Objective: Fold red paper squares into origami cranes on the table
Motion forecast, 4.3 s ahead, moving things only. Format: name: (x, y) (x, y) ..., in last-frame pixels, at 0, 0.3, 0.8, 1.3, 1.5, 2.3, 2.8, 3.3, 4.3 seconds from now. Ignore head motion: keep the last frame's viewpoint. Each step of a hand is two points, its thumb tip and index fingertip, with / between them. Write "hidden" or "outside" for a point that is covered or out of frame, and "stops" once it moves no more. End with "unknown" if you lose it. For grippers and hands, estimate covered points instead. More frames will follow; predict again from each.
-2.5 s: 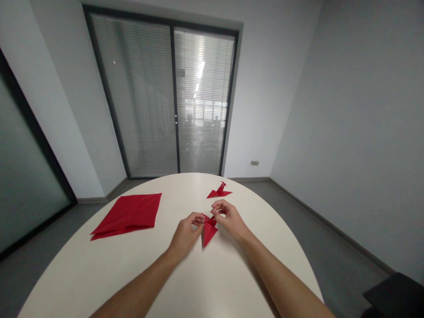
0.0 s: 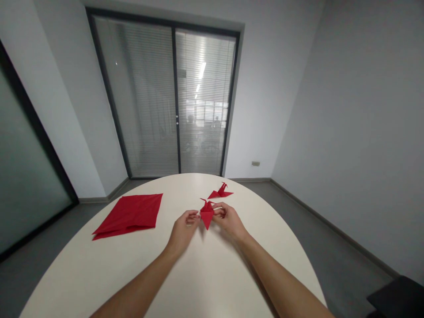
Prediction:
red origami crane: (207, 215) (225, 198) (226, 201) (223, 197) stops
red paper square: (132, 214) (132, 214) (132, 214) (132, 214) (132, 214) (132, 214) (132, 214) (132, 214) (160, 203)
left hand: (200, 218)/(199, 214) (200, 230)/(203, 221) (199, 230)/(203, 222) (200, 227)/(204, 220) (200, 227)/(205, 220) (200, 229)/(203, 221) (198, 229)/(202, 222) (174, 217)/(174, 206) (171, 216)/(180, 196)
right hand: (209, 216)/(212, 209) (226, 202)/(231, 201) (228, 205)/(231, 204) (224, 200)/(230, 199) (224, 200)/(231, 198) (224, 202)/(229, 201) (224, 202)/(227, 200) (227, 211)/(229, 210) (231, 217)/(229, 212)

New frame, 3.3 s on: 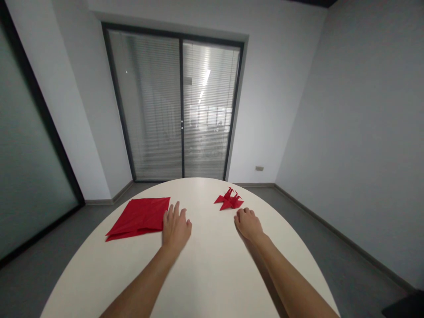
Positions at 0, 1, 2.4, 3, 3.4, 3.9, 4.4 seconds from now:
red paper square: (142, 216) (171, 206) (151, 187) (193, 215) (201, 226) (212, 243) (214, 250)
red paper square: hidden (172, 214) (156, 214) stops
left hand: (186, 221)/(185, 211) (184, 220)/(192, 200) (171, 207)/(166, 191) (218, 238)/(215, 226) (214, 238)/(216, 234) (215, 243)/(215, 241) (212, 238)/(215, 225)
right hand: (237, 216)/(239, 215) (241, 223)/(239, 217) (241, 223)/(239, 217) (239, 223)/(238, 217) (239, 222)/(238, 217) (222, 230)/(219, 225) (214, 234)/(212, 222)

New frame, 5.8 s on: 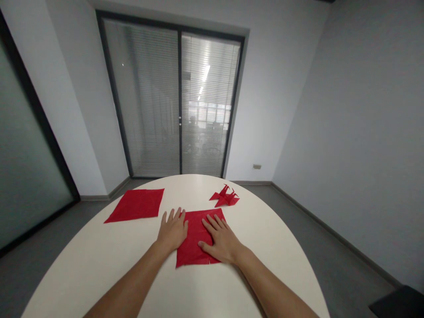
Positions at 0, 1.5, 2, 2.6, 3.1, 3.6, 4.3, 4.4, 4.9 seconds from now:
red paper square: (199, 235) (203, 235) (206, 233) (204, 228) (206, 225) (205, 226) (208, 229) (210, 228) (207, 231)
left hand: (186, 221)/(185, 211) (188, 223)/(196, 221) (201, 239)/(206, 232) (199, 250)/(198, 238) (193, 233)/(188, 237) (194, 219)/(188, 228) (200, 228)/(203, 224) (205, 236)/(209, 227) (206, 239)/(205, 221)
right hand: (199, 244)/(203, 220) (215, 236)/(210, 228) (214, 253)/(209, 236) (218, 241)/(218, 245) (225, 234)/(220, 236) unknown

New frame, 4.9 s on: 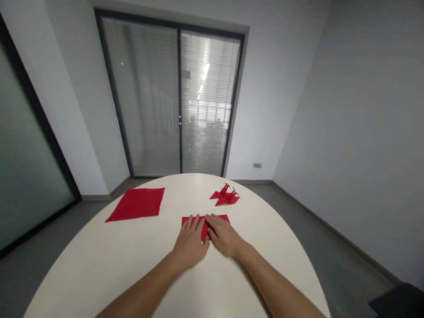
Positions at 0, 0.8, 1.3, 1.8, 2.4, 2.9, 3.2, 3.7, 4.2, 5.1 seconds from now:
red paper square: (206, 229) (206, 228) (206, 226) (206, 227) (208, 227) (208, 223) (208, 221) (212, 210) (212, 218) (214, 236)
left hand: (206, 237)/(205, 219) (201, 233)/(196, 217) (198, 228)/(203, 222) (205, 237)/(205, 224) (201, 233)/(206, 225) (202, 226)/(204, 229) (199, 221)/(202, 226) (200, 213)/(205, 216) (202, 215)/(203, 213) (201, 224)/(205, 222)
right hand: (209, 230)/(204, 217) (208, 242)/(210, 216) (212, 245)/(209, 220) (215, 246)/(210, 220) (215, 236)/(212, 220) (219, 234)/(212, 220) (221, 219)/(217, 213) (218, 221)/(212, 212) (220, 213)/(220, 216) (222, 213)/(218, 215)

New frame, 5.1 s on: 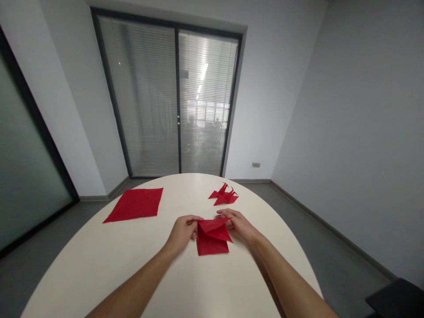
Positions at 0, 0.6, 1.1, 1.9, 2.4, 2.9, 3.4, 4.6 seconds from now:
red paper square: (213, 235) (212, 235) (210, 237) (210, 232) (212, 232) (214, 233) (210, 240) (214, 244)
left hand: (199, 223)/(203, 221) (199, 225)/(200, 223) (202, 233)/(211, 227) (200, 238)/(207, 226) (202, 232)/(205, 228) (199, 224)/(203, 227) (200, 225)/(210, 220) (205, 225)/(205, 227)
right hand: (221, 212)/(217, 213) (216, 220)/(214, 216) (212, 235)/(208, 218) (212, 256)/(206, 223) (215, 224)/(218, 231) (219, 217)/(216, 212) (224, 212)/(221, 212) (213, 225)/(211, 215)

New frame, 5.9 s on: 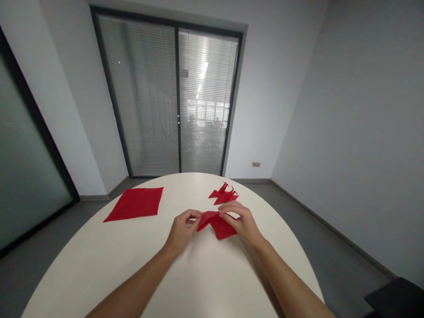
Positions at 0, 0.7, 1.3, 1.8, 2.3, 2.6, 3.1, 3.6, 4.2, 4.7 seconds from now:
red paper square: (217, 223) (211, 233) (210, 235) (209, 238) (207, 232) (207, 232) (208, 233) (208, 231) (207, 225) (206, 225)
left hand: (202, 219)/(202, 218) (200, 239)/(206, 240) (205, 246)/(216, 242) (207, 256)/(215, 234) (209, 254)/(214, 229) (210, 255)/(214, 227) (209, 251)/(213, 227) (207, 251)/(211, 226) (204, 238)/(208, 227) (197, 225)/(201, 215)
right hand: (221, 214)/(218, 213) (221, 225)/(214, 227) (224, 225)/(215, 225) (220, 225)/(212, 225) (215, 233)/(210, 221) (215, 235)/(209, 224) (215, 227)/(207, 222) (215, 235)/(207, 223) (214, 236)/(213, 239) (217, 235)/(213, 227)

